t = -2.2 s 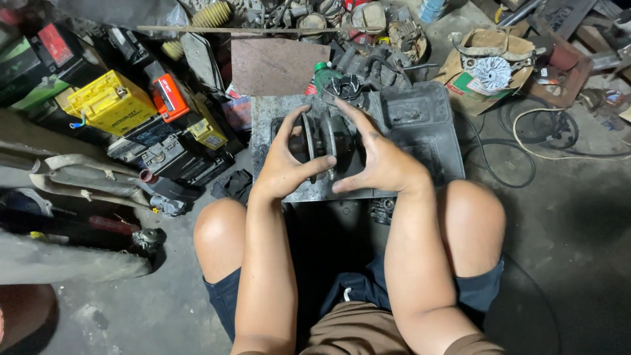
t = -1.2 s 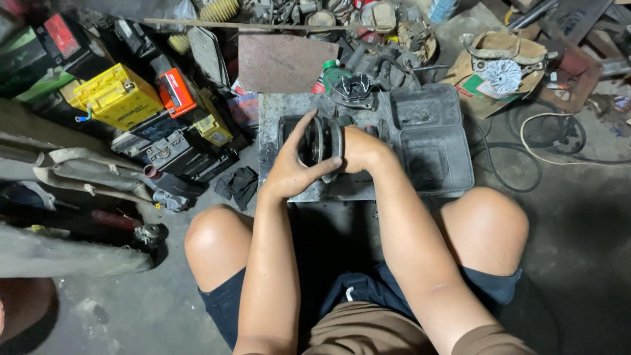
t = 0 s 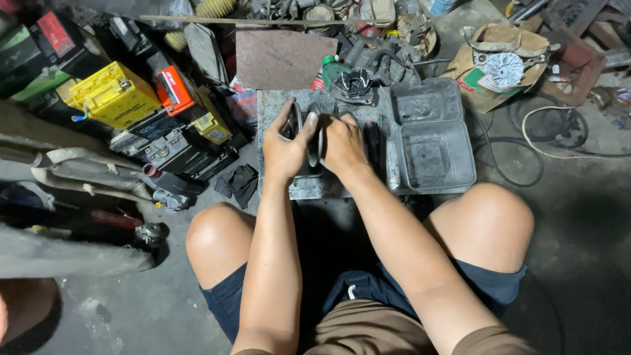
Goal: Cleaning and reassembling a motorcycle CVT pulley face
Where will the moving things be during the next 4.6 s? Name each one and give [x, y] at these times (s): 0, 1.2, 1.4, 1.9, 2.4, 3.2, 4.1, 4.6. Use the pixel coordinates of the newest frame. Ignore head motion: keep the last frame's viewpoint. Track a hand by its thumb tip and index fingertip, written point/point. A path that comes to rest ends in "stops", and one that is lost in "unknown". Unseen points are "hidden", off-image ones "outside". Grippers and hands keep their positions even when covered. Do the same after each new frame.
left hand: [317, 113]/[295, 98] [318, 107]/[295, 93] [312, 105]/[295, 97] [318, 118]/[298, 93] [335, 137]/[313, 95] [305, 111]/[286, 103] [318, 121]/[292, 102] [292, 109]/[282, 113]
right hand: [317, 132]/[321, 134] [319, 133]/[320, 131] [324, 121]/[323, 118] [329, 141]/[329, 135] [325, 136]/[329, 135] [319, 124]/[322, 128] [321, 144]/[325, 143] [320, 113]/[322, 124]

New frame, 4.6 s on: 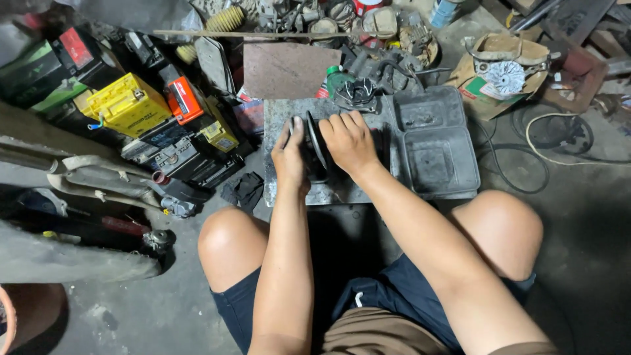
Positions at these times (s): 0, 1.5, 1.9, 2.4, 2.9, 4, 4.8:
round metal CVT pulley assembly: [313, 143] [308, 144] [306, 142] [307, 143] [307, 142] [277, 140] [284, 139]
left hand: [300, 116]/[290, 120] [291, 117]/[279, 123] [292, 121]/[289, 112] [282, 119]/[291, 116] [269, 121]/[298, 118] [236, 139]/[268, 120] [241, 144]/[269, 121]
right hand: [327, 119]/[328, 130] [322, 133]/[310, 121] [320, 142]/[318, 128] [317, 149]/[319, 124] [328, 145]/[319, 122] [308, 164]/[315, 132] [339, 131]/[336, 123]

